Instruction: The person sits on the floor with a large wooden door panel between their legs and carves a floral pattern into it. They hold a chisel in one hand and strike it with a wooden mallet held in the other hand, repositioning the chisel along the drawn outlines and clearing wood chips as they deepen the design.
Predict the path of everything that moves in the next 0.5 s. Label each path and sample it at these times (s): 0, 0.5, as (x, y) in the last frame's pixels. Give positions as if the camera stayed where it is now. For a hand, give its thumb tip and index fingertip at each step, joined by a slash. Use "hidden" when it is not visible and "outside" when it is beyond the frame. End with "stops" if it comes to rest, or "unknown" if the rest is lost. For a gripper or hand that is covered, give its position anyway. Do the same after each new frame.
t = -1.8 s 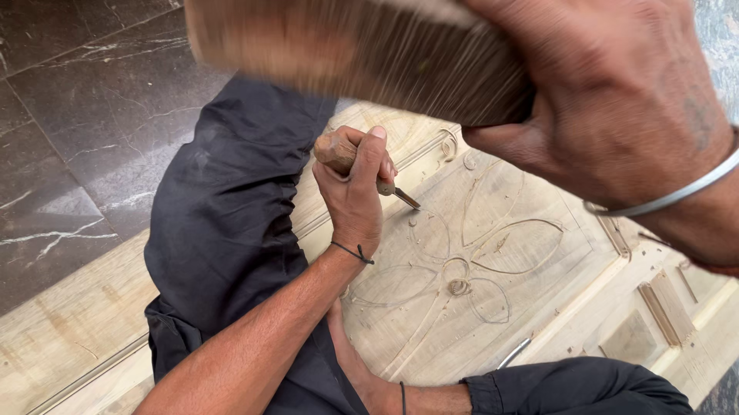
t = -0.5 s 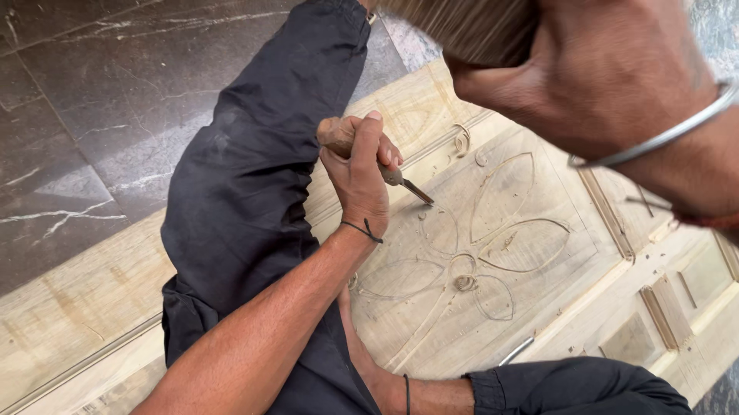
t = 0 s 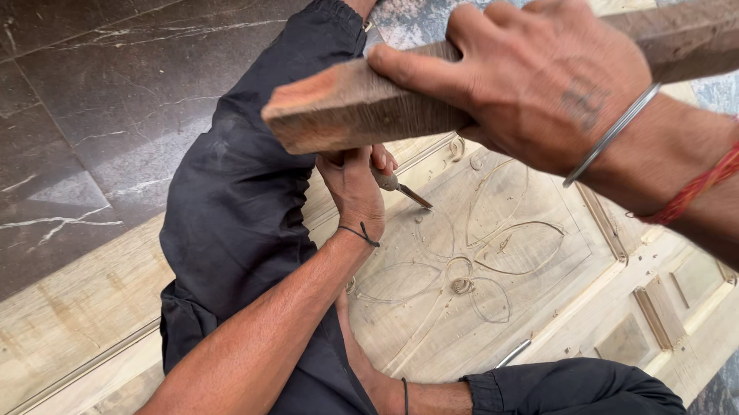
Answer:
wooden block mallet: (508, 75) (498, 33)
right hand: (445, 109)/(381, 47) (439, 88)/(438, 10)

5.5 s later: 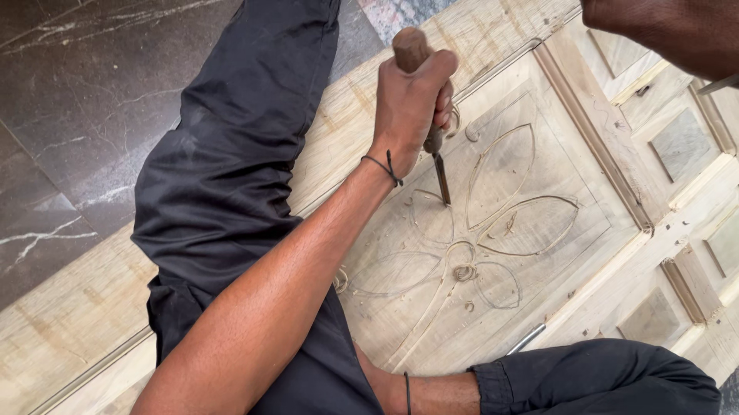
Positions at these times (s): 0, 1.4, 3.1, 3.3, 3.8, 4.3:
wooden-handled chisel: (428, 121) (424, 139) (449, 120) (454, 121) (463, 119) (468, 124)
wooden block mallet: hidden (506, 20) (706, 72) hidden hidden hidden
left hand: (451, 61)/(438, 90) (444, 77)/(433, 116) (480, 60)/(461, 90) (489, 63)/(468, 94) (501, 64)/(481, 90) (508, 70)/(484, 99)
right hand: (566, 48)/(582, 8) (555, 78)/(588, 31) (591, 73)/(616, 26) (598, 74)/(622, 28) (611, 79)/(634, 31) (621, 88)/(643, 41)

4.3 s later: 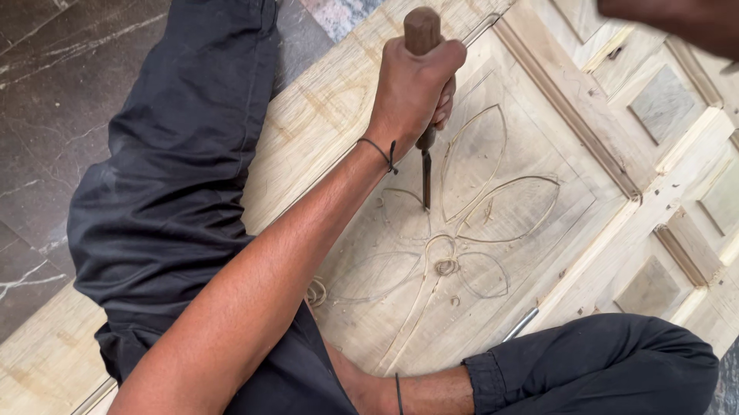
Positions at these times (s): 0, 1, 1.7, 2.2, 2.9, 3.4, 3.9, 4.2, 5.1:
wooden-handled chisel: (425, 116) (444, 119) (455, 125) (462, 128) (473, 137) (477, 142) (486, 149) (487, 151) (459, 157)
wooden block mallet: hidden hidden hidden (627, 50) (655, 54) (711, 110) (681, 82) (672, 93) (643, 204)
left hand: (457, 55)/(437, 89) (485, 62)/(463, 86) (502, 68)/(477, 93) (511, 79)/(487, 100) (526, 89)/(504, 112) (538, 97)/(511, 123) (547, 102)/(519, 125) (546, 107)/(519, 126) (517, 110)/(496, 117)
right hand: (580, 58)/(596, 4) (600, 71)/(613, 17) (618, 83)/(629, 30) (620, 93)/(620, 24) (632, 109)/(637, 29) (631, 120)/(642, 33) (645, 122)/(659, 34) (649, 130)/(669, 46) (604, 213)/(646, 165)

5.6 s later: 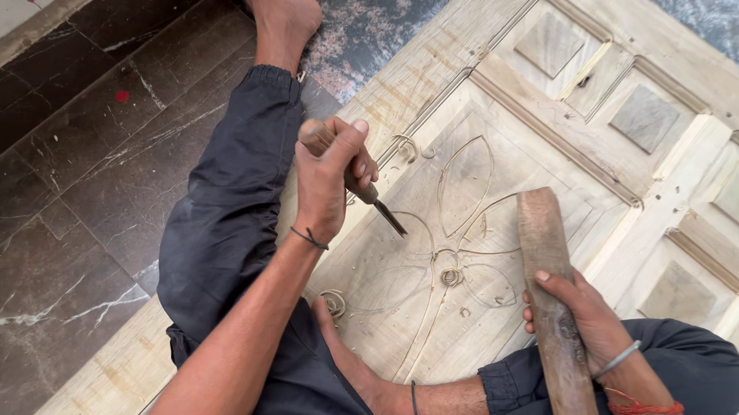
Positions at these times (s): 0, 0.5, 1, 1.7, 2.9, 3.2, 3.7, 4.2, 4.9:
wooden-handled chisel: (359, 183) (367, 150) (387, 144) (451, 174) (444, 139) (446, 133) (445, 129) (430, 131) (410, 134)
wooden block mallet: (554, 302) (534, 305) (529, 298) (530, 299) (567, 67) (560, 56) (553, 45) (545, 33) (521, 19)
left hand: (355, 117)/(350, 147) (381, 83)/(379, 117) (426, 83)/(419, 114) (514, 156)/(507, 154) (495, 98)/(484, 110) (490, 90)/(482, 102) (481, 81)/(476, 94) (461, 75)/(456, 70) (428, 67)/(427, 73)
right hand: (540, 272)/(534, 275) (520, 274)/(520, 276) (514, 271)/(516, 272) (515, 274)/(518, 273) (561, 113)/(561, 73) (547, 92)/(544, 51) (533, 85)/(529, 44) (524, 74)/(520, 30) (508, 61)/(502, 17)

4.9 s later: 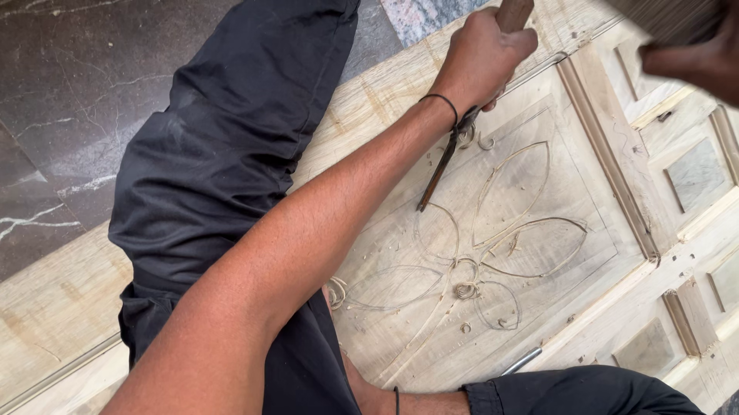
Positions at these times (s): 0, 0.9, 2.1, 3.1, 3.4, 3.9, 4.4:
wooden-handled chisel: (470, 110) (475, 116) (465, 120) (462, 127) (459, 130) (455, 136) (450, 143)
wooden block mallet: (681, 20) (654, 25) (712, 96) (724, 78) outside (636, 33) outside
left hand: (535, 35)/(521, 41) (545, 41)/(528, 53) (522, 43)/(509, 59) (513, 51)/(501, 68) (510, 55)/(497, 69) (510, 56)/(499, 69) (496, 62)/(481, 73)
right hand: (632, 67)/(656, 5) (636, 67)/(665, 5) (638, 69)/outside (624, 77)/outside (612, 69)/outside (635, 79)/outside (631, 44)/(622, 8)

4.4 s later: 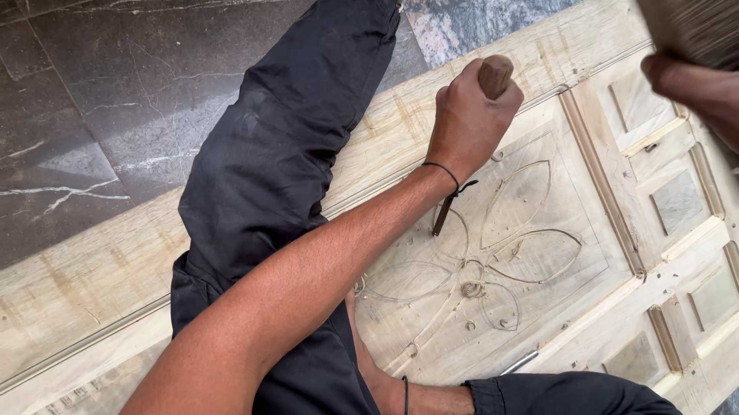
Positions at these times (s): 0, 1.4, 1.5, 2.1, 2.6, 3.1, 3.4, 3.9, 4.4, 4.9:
wooden-handled chisel: (466, 153) (474, 143) (473, 143) (493, 155) (484, 151) (480, 153) (476, 154) (466, 154) (462, 159) (456, 163)
wooden block mallet: (699, 29) (679, 87) (677, 90) (705, 56) (634, 80) (708, 43) (674, 43) (610, 71) (643, 35) (586, 84)
left hand: (511, 87)/(497, 95) (536, 77)/(525, 86) (535, 78)/(525, 87) (561, 108)/(544, 111) (545, 99)/(531, 107) (537, 99)/(528, 101) (529, 96)/(516, 101) (516, 91)/(505, 102) (504, 94)/(491, 107) (495, 97)/(483, 108)
right hand: (625, 79)/(617, 51) (635, 142)/(688, 40) (647, 145)/(689, 70) (623, 109)/(633, 71) (619, 116)/(636, 52) (620, 79)/(613, 54) (602, 116)/(633, 21) (612, 110)/(628, 20) (593, 120)/(623, 11) (612, 114)/(634, 23)

